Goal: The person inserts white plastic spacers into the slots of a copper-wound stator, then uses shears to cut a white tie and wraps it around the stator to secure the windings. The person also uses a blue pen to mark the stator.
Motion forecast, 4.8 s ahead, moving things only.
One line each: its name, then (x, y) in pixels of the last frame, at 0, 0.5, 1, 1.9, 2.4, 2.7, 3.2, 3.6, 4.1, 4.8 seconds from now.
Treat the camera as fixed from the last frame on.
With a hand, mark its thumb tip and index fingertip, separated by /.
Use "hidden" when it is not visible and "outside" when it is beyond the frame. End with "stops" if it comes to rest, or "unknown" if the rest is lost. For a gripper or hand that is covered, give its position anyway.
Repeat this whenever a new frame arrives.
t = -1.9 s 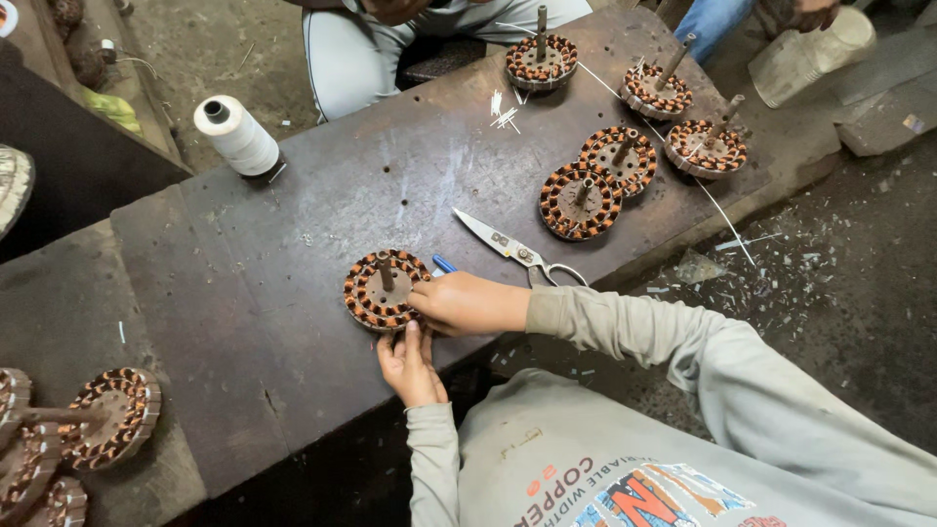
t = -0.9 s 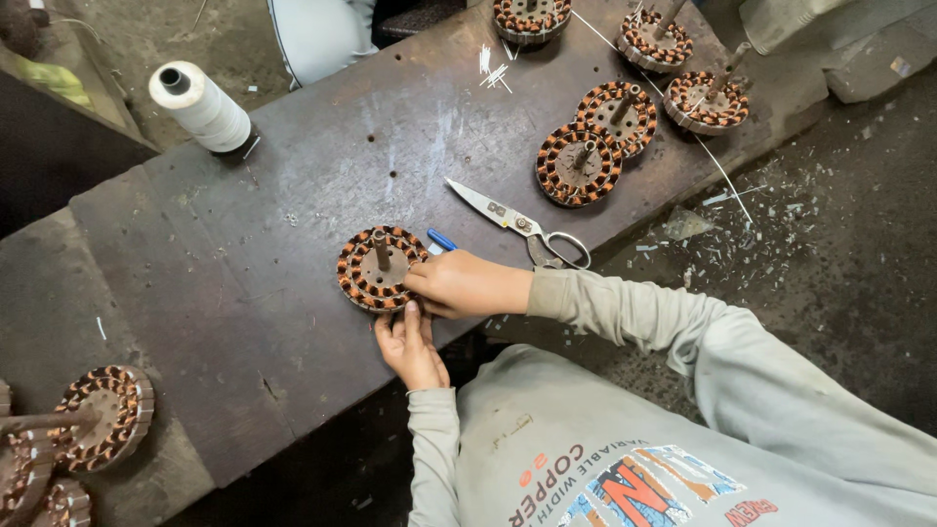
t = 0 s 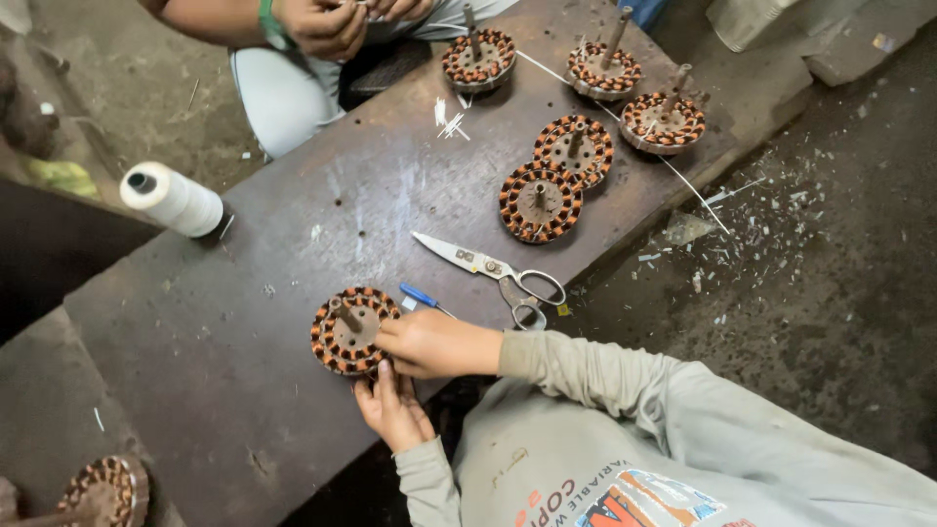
right hand: (397, 366)/(385, 346) (398, 365)/(382, 346) (395, 370)/(385, 351) (388, 367)/(388, 352) (382, 372)/(377, 357) (382, 375)/(380, 357) (388, 383)/(385, 360) (388, 383)/(384, 359) (385, 380)/(381, 359) (385, 374)/(383, 353)

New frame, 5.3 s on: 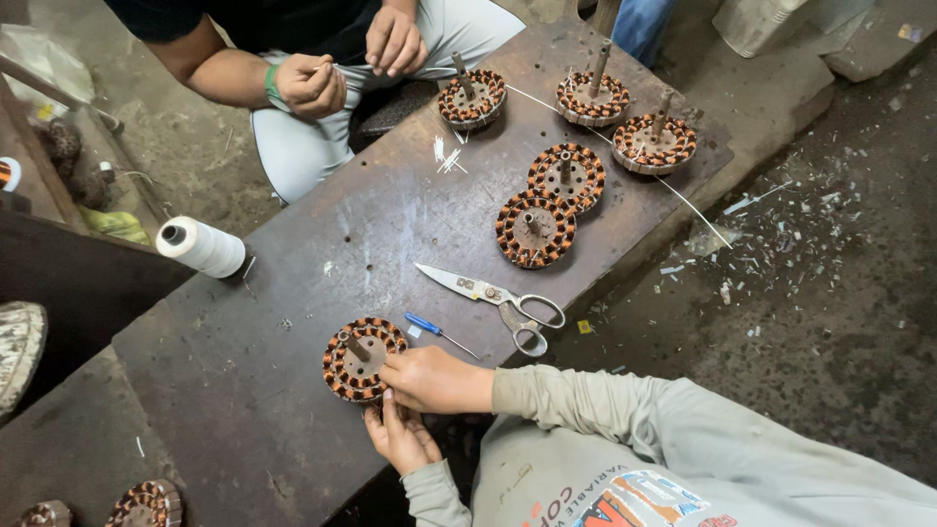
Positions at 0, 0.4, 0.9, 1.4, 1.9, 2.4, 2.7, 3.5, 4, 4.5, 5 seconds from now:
copper-wound stator with shaft: (365, 359) (367, 357) (366, 358) (375, 332) (377, 345) (381, 348) (387, 330) (388, 339) (392, 342) (396, 341) (400, 335)
left hand: (386, 395)/(376, 387) (387, 394)/(378, 387) (387, 394)/(379, 388) (401, 366)/(389, 359) (412, 358)/(405, 353) (404, 349)/(408, 342) (391, 339)/(400, 333) (392, 337)/(402, 331) (394, 343)/(403, 338) (419, 357)/(420, 346) (428, 361)/(426, 350)
right hand: (396, 398)/(393, 381) (399, 395)/(393, 377) (397, 395)/(394, 378) (407, 366)/(396, 354) (417, 351)/(403, 339) (403, 354)/(386, 346) (416, 320)/(407, 310) (398, 350)/(374, 351) (401, 347)/(387, 337) (422, 368)/(398, 363) (428, 364)/(412, 359)

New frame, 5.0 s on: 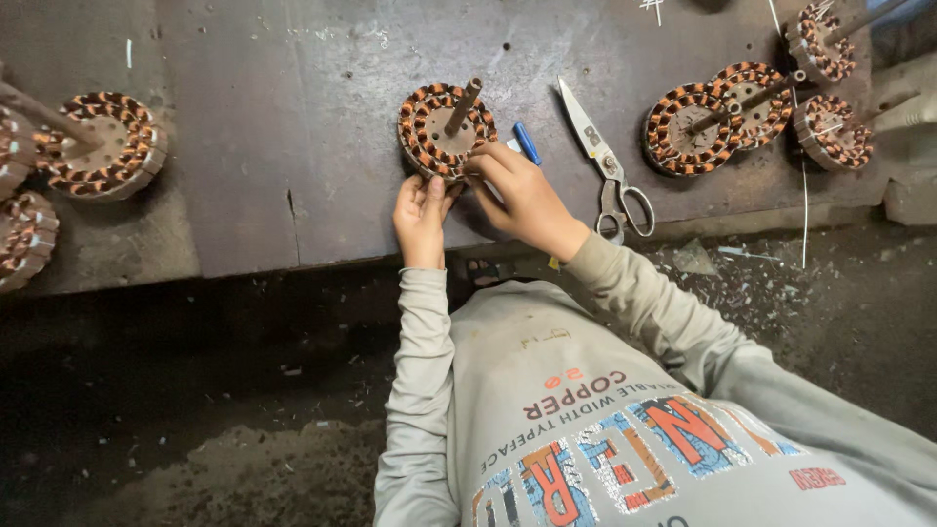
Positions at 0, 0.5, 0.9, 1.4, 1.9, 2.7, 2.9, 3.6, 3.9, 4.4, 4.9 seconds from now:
copper-wound stator with shaft: (447, 132) (446, 137) (447, 141) (454, 142) (460, 142) (465, 142) stops
left hand: (435, 180)/(433, 168) (440, 197)/(436, 187) (442, 202)/(437, 192) (450, 202)/(446, 192) (456, 201)/(451, 190) (453, 194)/(450, 182) stops
right hand: (475, 185)/(469, 167) (470, 191)/(469, 172) (471, 197)/(469, 174) (490, 197)/(465, 168) (488, 199)/(475, 174) (488, 198)/(485, 176) (492, 197)/(489, 178) (507, 161)/(504, 162) (537, 154)/(528, 155) (526, 200)/(525, 199) (493, 189)/(494, 175)

